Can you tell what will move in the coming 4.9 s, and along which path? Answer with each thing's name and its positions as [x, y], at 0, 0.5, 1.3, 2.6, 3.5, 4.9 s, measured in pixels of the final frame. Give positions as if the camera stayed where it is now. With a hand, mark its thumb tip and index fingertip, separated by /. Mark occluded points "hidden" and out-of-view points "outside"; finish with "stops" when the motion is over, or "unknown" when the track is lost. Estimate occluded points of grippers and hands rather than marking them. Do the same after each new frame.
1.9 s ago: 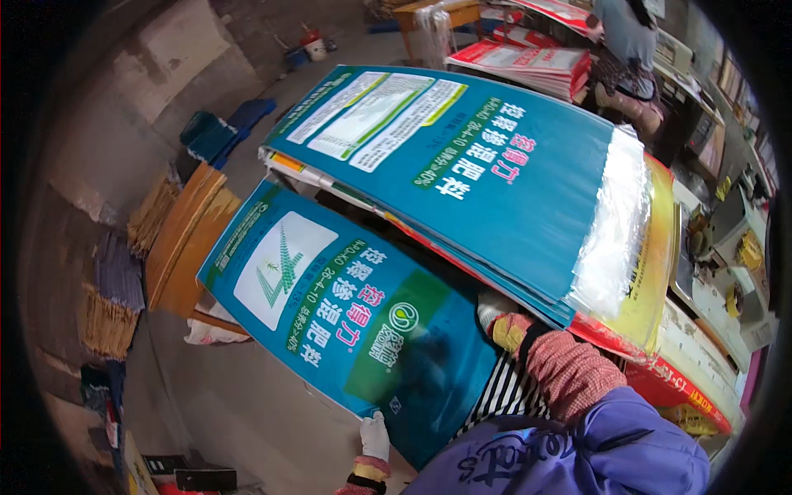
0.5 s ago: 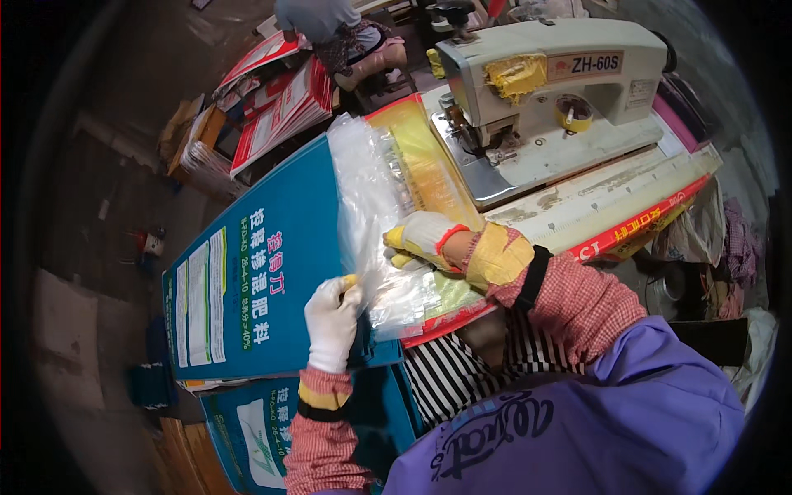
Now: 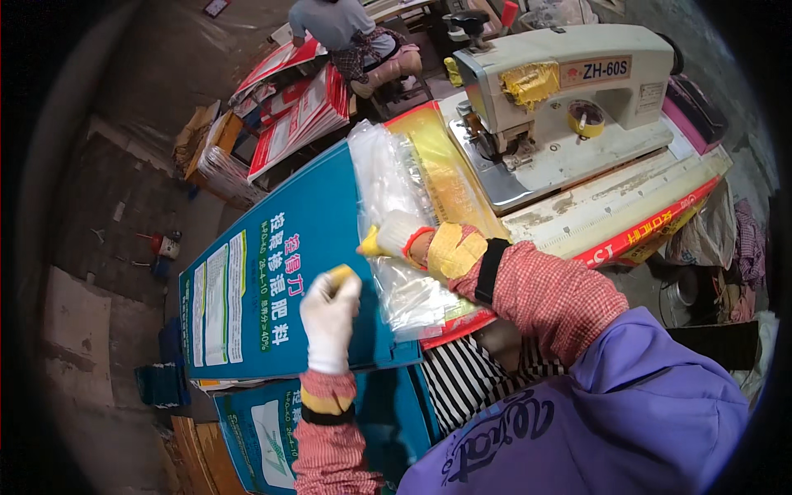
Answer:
teal fertilizer bag with clear liner: [282, 282] [288, 272] [296, 321] [282, 321] [318, 333] [370, 333]
left hand: [356, 277]/[356, 279] [240, 280]/[245, 281] [252, 374]/[249, 374] [318, 40]/[315, 33] [379, 61]/[375, 61] [444, 143]/[440, 141]
right hand: [366, 251]/[381, 243] [392, 237]/[400, 219] [347, 202]/[338, 227] [431, 426]/[425, 433] [509, 250]/[502, 252] [546, 280]/[554, 298]

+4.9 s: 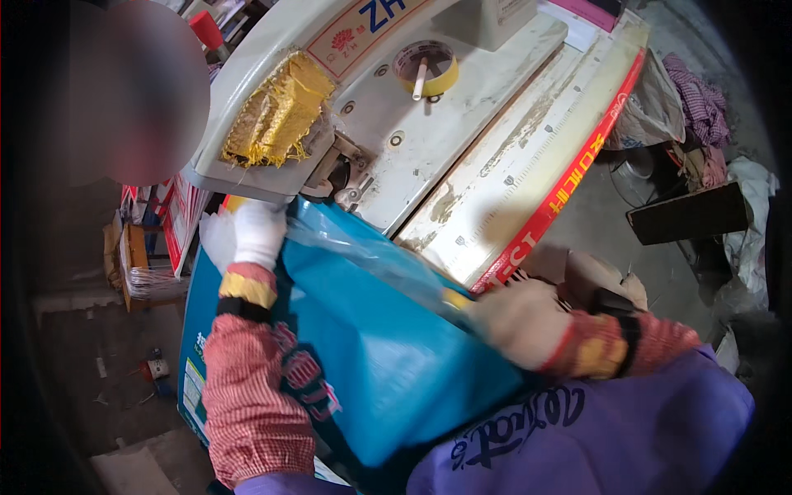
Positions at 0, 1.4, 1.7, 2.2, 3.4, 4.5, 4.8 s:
teal fertilizer bag with clear liner: [346, 377] [297, 385] [294, 386] [266, 358] [222, 319] [249, 356] [245, 350]
left hand: [281, 199]/[277, 197] [347, 447]/[271, 439] outside [446, 466]/[427, 463] [434, 378]/[410, 379] [457, 420]/[435, 408] [446, 419]/[424, 415]
right hand: [453, 315]/[478, 318] [394, 260]/[378, 252] [403, 268]/[400, 271] [364, 276]/[362, 252] [339, 321]/[322, 321] [418, 292]/[415, 307] [354, 342]/[347, 333]

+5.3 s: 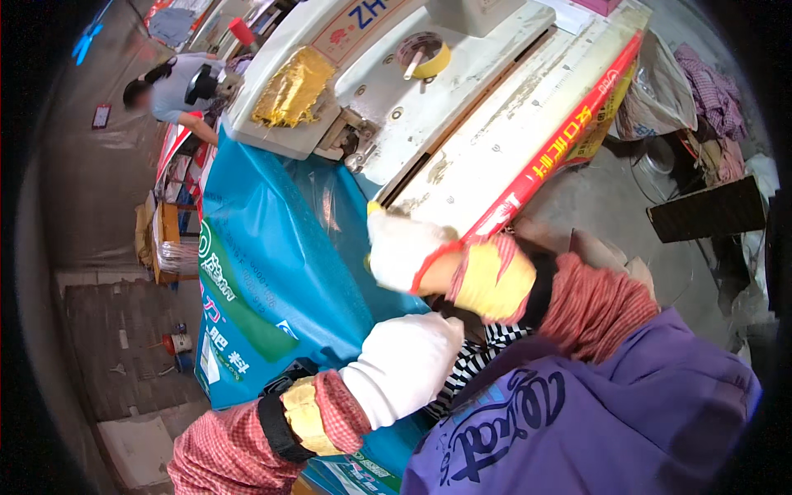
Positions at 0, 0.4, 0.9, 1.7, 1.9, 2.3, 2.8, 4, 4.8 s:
teal fertilizer bag with clear liner: [266, 278] [241, 239] [221, 231] [127, 361] [137, 348] [113, 311] [218, 425] [270, 389] outside
left hand: [454, 353]/[440, 345] [340, 361]/[316, 349] [383, 246]/[380, 241] [208, 398]/[167, 379] [212, 376]/[194, 362] [106, 388]/[82, 379] [280, 436]/[270, 432] [236, 279]/[246, 287] [370, 492]/[371, 489]
right hand: [379, 256]/[381, 237] [417, 273]/[423, 273] [363, 204]/[366, 192] [270, 286]/[269, 269] [246, 254]/[234, 236] [281, 36]/[287, 10] [403, 382]/[388, 379] [335, 306]/[329, 284] [351, 326]/[331, 314]

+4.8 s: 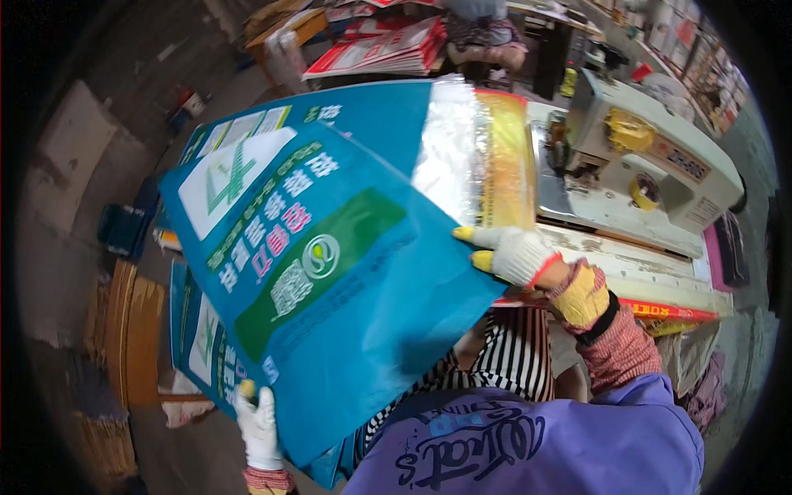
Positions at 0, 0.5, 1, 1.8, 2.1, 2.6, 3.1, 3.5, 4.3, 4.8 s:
teal fertilizer bag with clear liner: [303, 254] [239, 310] [187, 388] [277, 284] stops
teal fertilizer bag with clear liner: [334, 111] [334, 111] [334, 111] [334, 111] [334, 111] [313, 160] [307, 163] [305, 157] [302, 202] [308, 253]
left hand: [265, 387]/[258, 382] [250, 365]/[246, 364] [339, 457]/[344, 460] [300, 375]/[289, 384] [425, 235]/[415, 222] [421, 210]/[416, 203] [397, 174]/[391, 181] [328, 147]/[324, 154] [360, 381]/[364, 377] [452, 141]/[464, 133]
right hand: [477, 257]/[463, 232] [438, 247]/[427, 227] [355, 306]/[365, 301] [389, 314]/[395, 305] [427, 354]/[420, 344] [436, 176]/[444, 197] [400, 171]/[415, 184] [352, 191]/[382, 137] [429, 122]/[398, 135] [354, 197]/[346, 182]

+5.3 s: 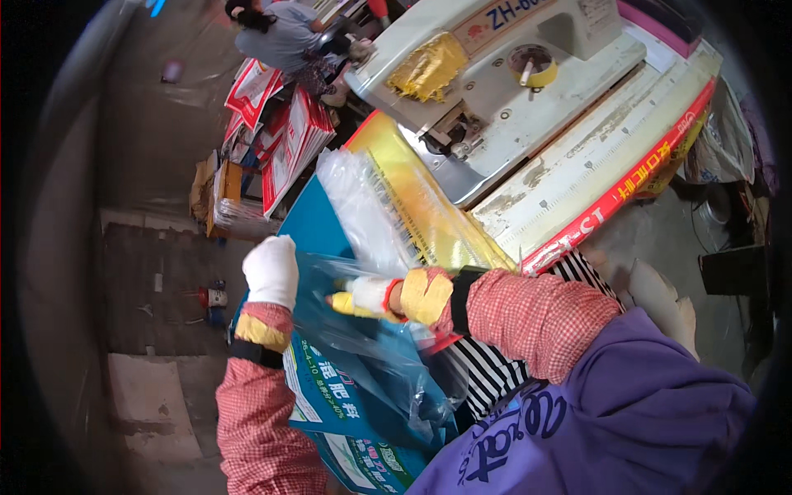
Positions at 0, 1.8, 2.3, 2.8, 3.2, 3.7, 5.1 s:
teal fertilizer bag with clear liner: [346, 377] [367, 338] [427, 335] [423, 329] [423, 283] [384, 284] [324, 226]
left hand: [282, 249]/[282, 248] [275, 134]/[276, 133] [408, 157]/[416, 144] [413, 180]/[414, 180] [355, 108]/[351, 99] [494, 214]/[485, 171] [479, 323]/[458, 308]
right hand: [331, 305]/[347, 295] [420, 282]/[408, 269] [577, 288]/[567, 276] [571, 298]/[578, 291] [471, 210]/[482, 212] [495, 162]/[488, 149] [450, 199]/[461, 196]

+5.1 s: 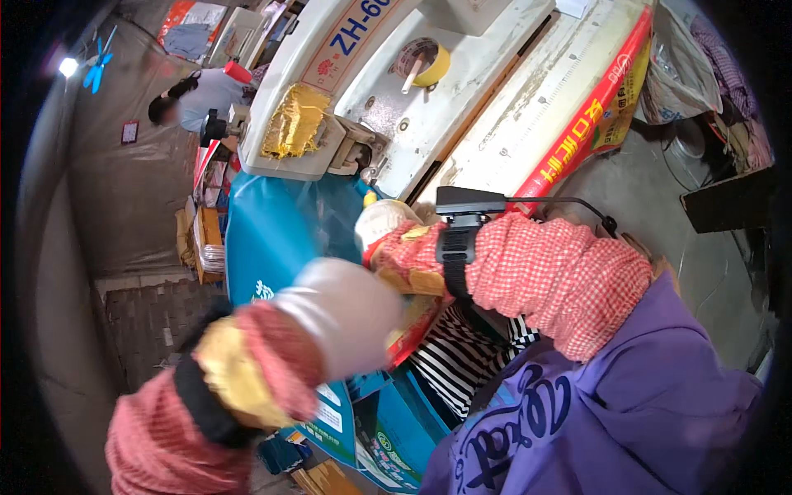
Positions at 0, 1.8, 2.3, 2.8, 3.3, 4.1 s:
teal fertilizer bag with clear liner: [278, 272] [267, 265] [259, 248] [239, 311] [225, 365] [251, 350]
left hand: [380, 358]/[359, 348] [346, 360]/[334, 353] [396, 254]/[390, 256] [333, 344]/[327, 343] [292, 387]/[254, 371] [306, 411]/[289, 404]
right hand: [381, 217]/[389, 213] [396, 255]/[392, 230] [378, 219]/[383, 215] [367, 233]/[336, 211] [274, 356]/[259, 297] [365, 186]/[349, 182]

